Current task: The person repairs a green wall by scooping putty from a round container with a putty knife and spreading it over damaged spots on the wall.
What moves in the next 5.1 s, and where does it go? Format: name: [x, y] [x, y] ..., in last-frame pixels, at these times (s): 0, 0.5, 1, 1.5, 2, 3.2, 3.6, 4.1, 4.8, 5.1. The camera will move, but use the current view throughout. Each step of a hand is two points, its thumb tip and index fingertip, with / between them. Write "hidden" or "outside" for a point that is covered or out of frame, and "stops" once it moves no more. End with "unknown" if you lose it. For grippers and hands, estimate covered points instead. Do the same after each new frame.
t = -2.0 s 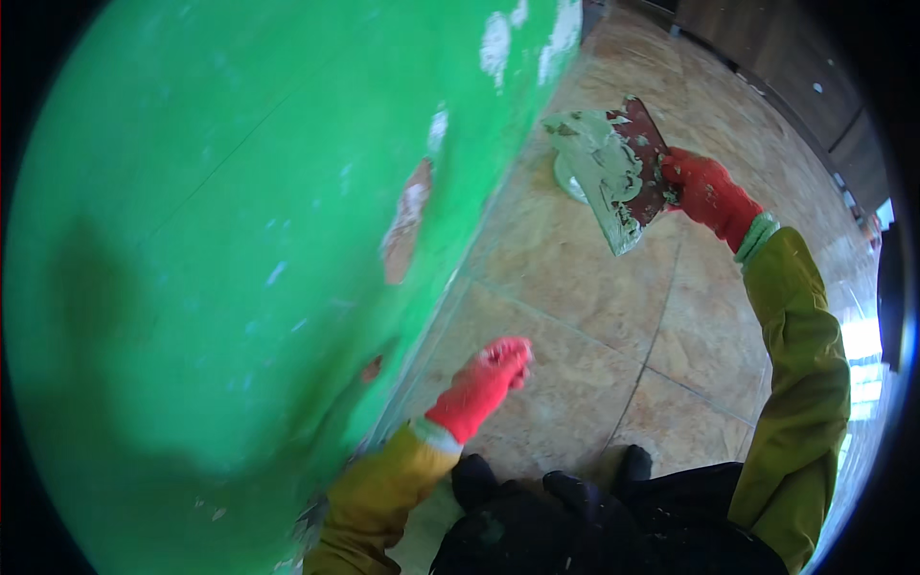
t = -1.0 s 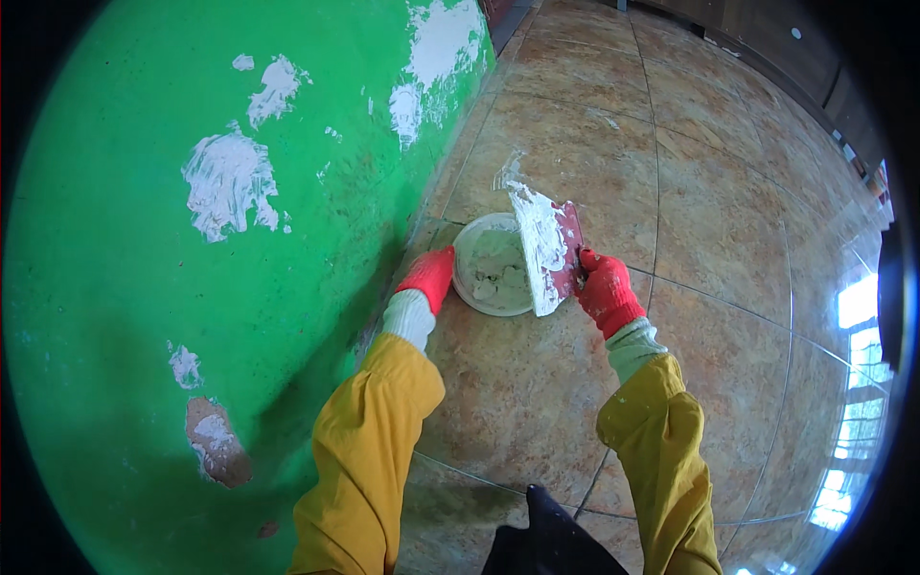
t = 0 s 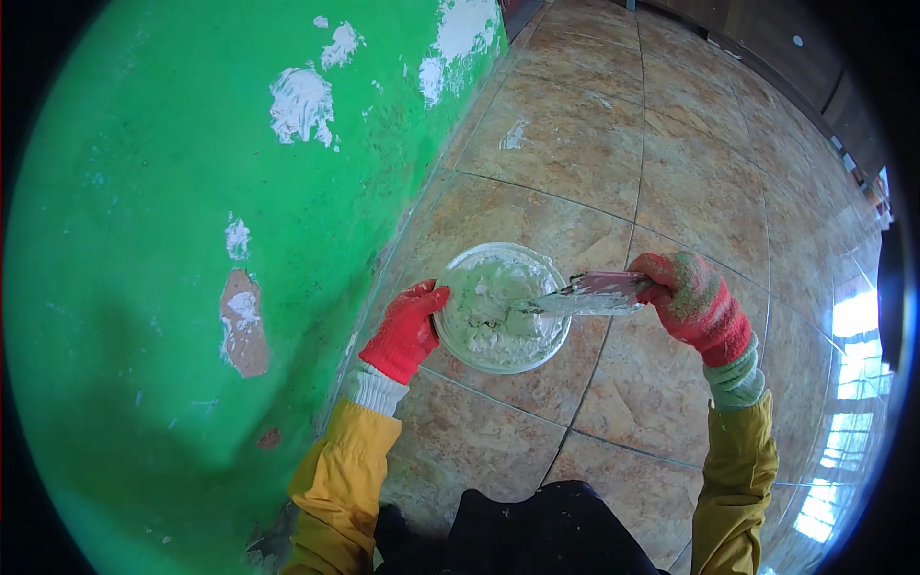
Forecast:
wide red putty knife: [592, 295] [565, 327] [553, 361] [559, 372] [552, 388] [336, 357] [276, 375] [249, 361] [266, 383] [297, 402]
round white putty container: [502, 308] [485, 326] [476, 332] [479, 338] [483, 341] [407, 428] stops
left hand: [446, 292]/[447, 282] [443, 317]/[446, 309] [454, 340]/[452, 327] [477, 359]/[467, 343] [486, 360]/[472, 344] [409, 426]/[412, 416] [403, 428]/[403, 416] [390, 441]/[389, 428] [395, 458]/[388, 441] [391, 462]/[383, 445]
right hand: [646, 292]/[635, 279] [599, 313]/[591, 306] [589, 340]/[587, 345] [592, 351]/[585, 355] [588, 374]/[579, 378] [365, 375]/[361, 352] [283, 409]/[290, 371] [252, 417]/[244, 369] [302, 459]/[280, 415] [316, 451]/[315, 403]

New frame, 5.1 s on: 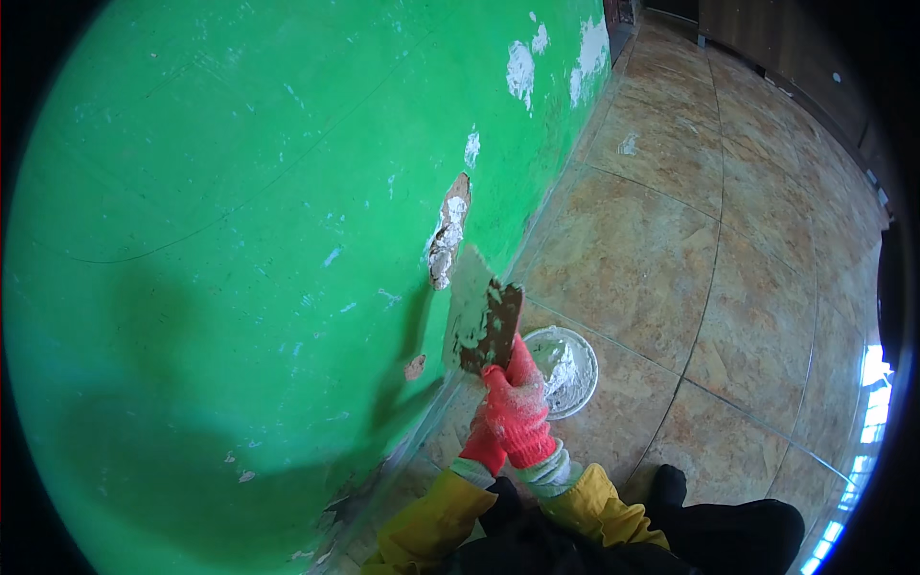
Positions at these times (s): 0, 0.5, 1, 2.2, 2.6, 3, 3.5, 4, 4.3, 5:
wide red putty knife: [482, 315] [443, 261] [441, 263] [443, 327] [468, 329] [449, 314] [422, 323] [468, 334] [443, 332] [468, 336]
left hand: [519, 411]/[514, 393] [500, 418]/[495, 400] [498, 411]/[497, 393] [488, 403]/[483, 379] [490, 403]/[490, 383] [466, 391]/[474, 381] [433, 386]/[440, 378] [474, 401]/[475, 390] [415, 431]/[410, 416] [386, 427]/[371, 402]
right hand: [490, 368]/[500, 317] [437, 332]/[438, 280] [443, 337]/[435, 294] [442, 382]/[444, 336] [477, 373]/[476, 333] [447, 366]/[456, 315] [428, 394]/[422, 353] [468, 375]/[472, 337] [440, 379]/[451, 337] [475, 384]/[474, 347]

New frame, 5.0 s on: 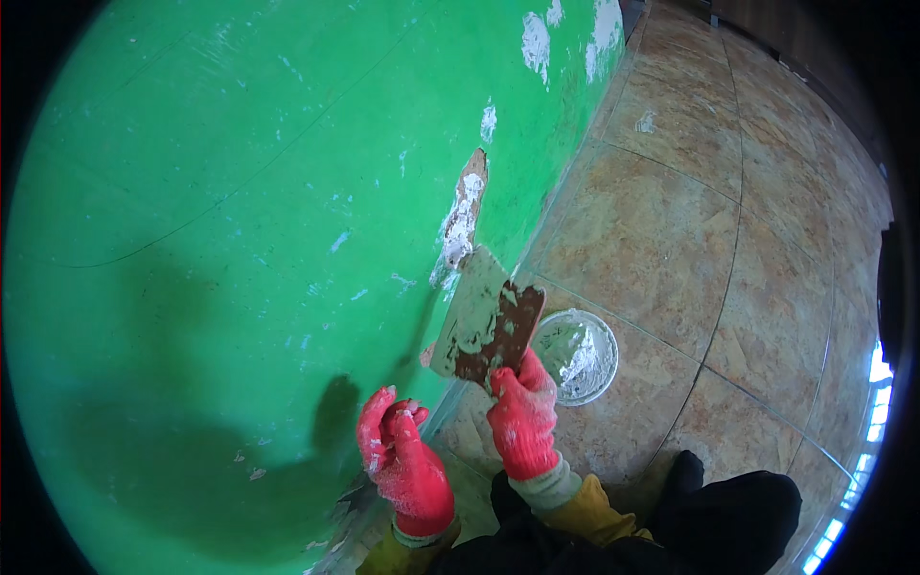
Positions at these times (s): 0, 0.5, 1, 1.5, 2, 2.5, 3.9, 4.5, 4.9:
wide red putty knife: [487, 321] [452, 286] [460, 323] [479, 277] [457, 320] [631, 333] [576, 304] [592, 314] [602, 334]
round white putty container: [572, 356] [572, 356] [572, 356] [572, 356] [572, 356] [572, 356] [587, 318] stops
left hand: [402, 420]/[385, 394] [390, 427]/[369, 403] [408, 412]/[391, 386] [408, 417]/[385, 391] [417, 411]/[397, 385] [531, 406]/[535, 400] [557, 350]/[549, 332] [551, 351]/[550, 333] [546, 351]/[543, 331]
right hand: [495, 372]/[494, 332] [448, 369]/[453, 321] [476, 397]/[479, 349] [487, 360]/[493, 314] [465, 395]/[457, 350] [672, 353]/[667, 335] [602, 313]/[594, 300] [618, 326]/[617, 316] [627, 343]/[625, 332]

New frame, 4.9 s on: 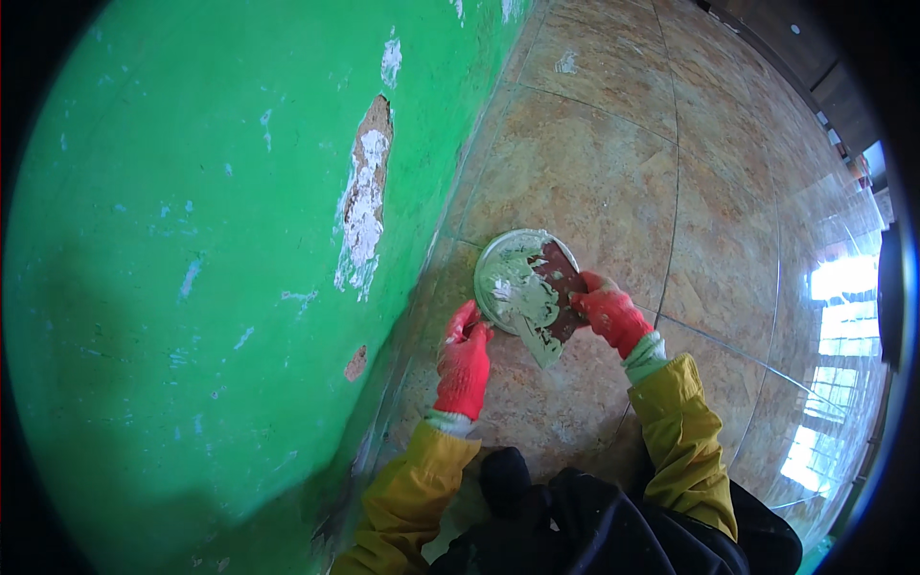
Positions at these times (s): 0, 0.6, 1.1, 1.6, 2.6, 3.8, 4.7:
wide red putty knife: [540, 296] [460, 185] [374, 161] [358, 217] [359, 250] [346, 287] [350, 167]
left hand: [483, 326]/[474, 304] [449, 368]/[435, 343] [423, 394]/[407, 370] [383, 389]/[359, 363] [396, 367]/[363, 335] [383, 417]/[349, 381] [380, 401]/[337, 354]
right hand: [572, 302]/[565, 290] [490, 228]/[494, 198] [368, 262]/[371, 182] [382, 320]/[359, 256] [409, 347]/[379, 304] [382, 387]/[368, 295] [368, 267]/[356, 195]

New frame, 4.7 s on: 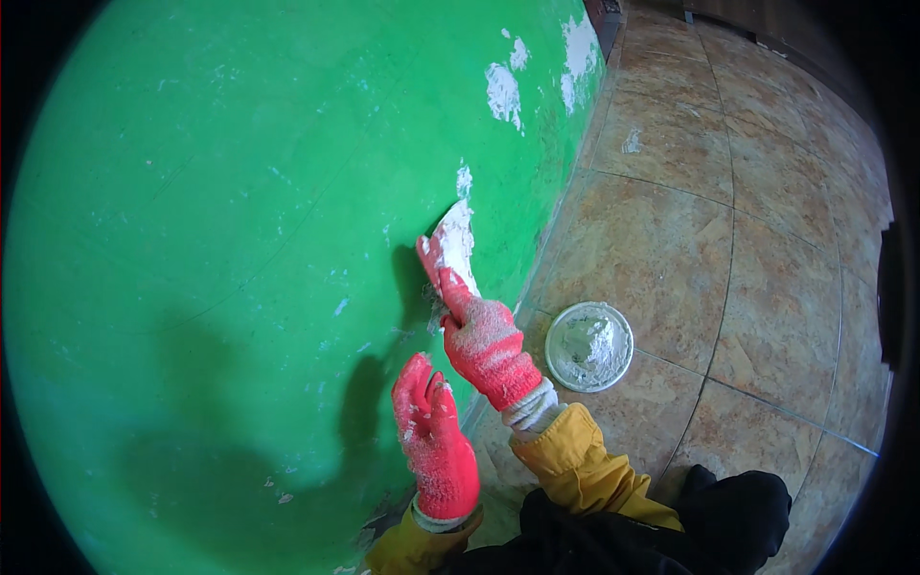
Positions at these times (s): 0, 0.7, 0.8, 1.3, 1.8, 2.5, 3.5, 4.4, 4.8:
wide red putty knife: [448, 252] [441, 284] [440, 284] [443, 310] [501, 281] [494, 292] [615, 283] [650, 303] [644, 306]
round white putty container: [589, 346] [589, 346] [589, 346] [589, 346] [589, 346] [589, 346] [589, 346] [607, 314] [615, 313]
left hand: [442, 389]/[424, 361] [457, 363]/[434, 337] [456, 367]/[431, 341] [469, 403]/[444, 373] [467, 417]/[444, 385] [463, 403]/[451, 377] [526, 400]/[521, 387] [572, 300]/[583, 286] [577, 285]/[594, 270]
right hand: [457, 316]/[452, 269] [439, 352]/[431, 311] [437, 355]/[431, 317] [466, 393]/[463, 345] [530, 302]/[523, 286] [517, 305]/[511, 297] [644, 306]/[640, 294] [700, 297]/[686, 293] [696, 298]/[676, 291]

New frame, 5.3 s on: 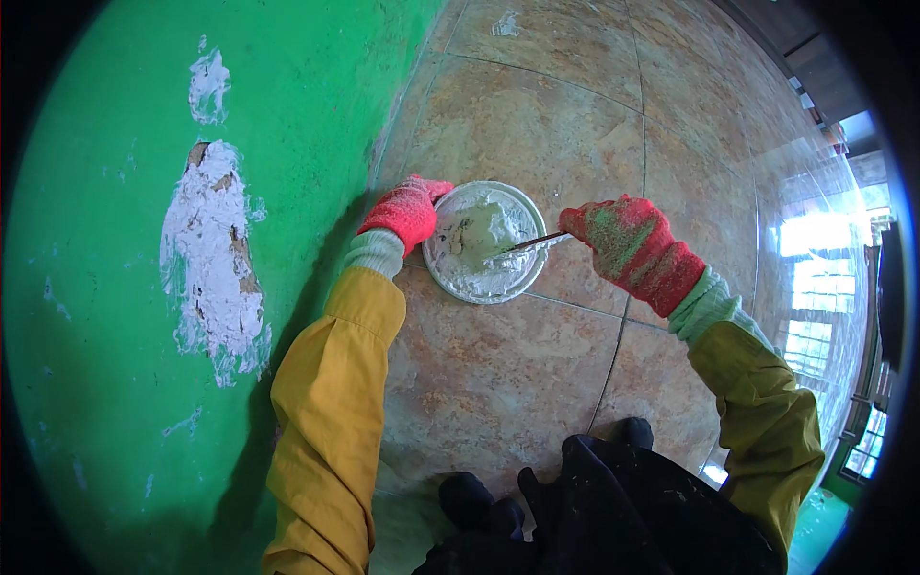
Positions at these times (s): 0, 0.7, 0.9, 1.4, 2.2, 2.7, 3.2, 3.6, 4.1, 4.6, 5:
wide red putty knife: [529, 246] [517, 243] [528, 250] [519, 258] [518, 248] [528, 271] [324, 197] [212, 191] [223, 246] [232, 270] [241, 324]
round white putty container: [486, 241] [481, 240] [478, 245] [483, 246] [479, 248] [477, 268] [499, 302] stops
left hand: [426, 213]/[447, 189] [421, 221]/[442, 191] [417, 224]/[440, 192] [417, 232]/[437, 195] [415, 227]/[434, 197] [420, 272]/[414, 244] [323, 462]/[294, 442] [293, 560]/[248, 553] outside outside/[284, 570] [346, 572]/[296, 568]
right hand: [595, 234]/[571, 223] [574, 247]/[557, 238] [590, 254]/[575, 247] [591, 279]/[572, 259] [576, 250]/[558, 238] [573, 296]/[552, 262] [341, 265]/[355, 195] [222, 322]/[225, 211] [250, 362]/[233, 286] [271, 379]/[244, 314] [284, 422]/[251, 369]

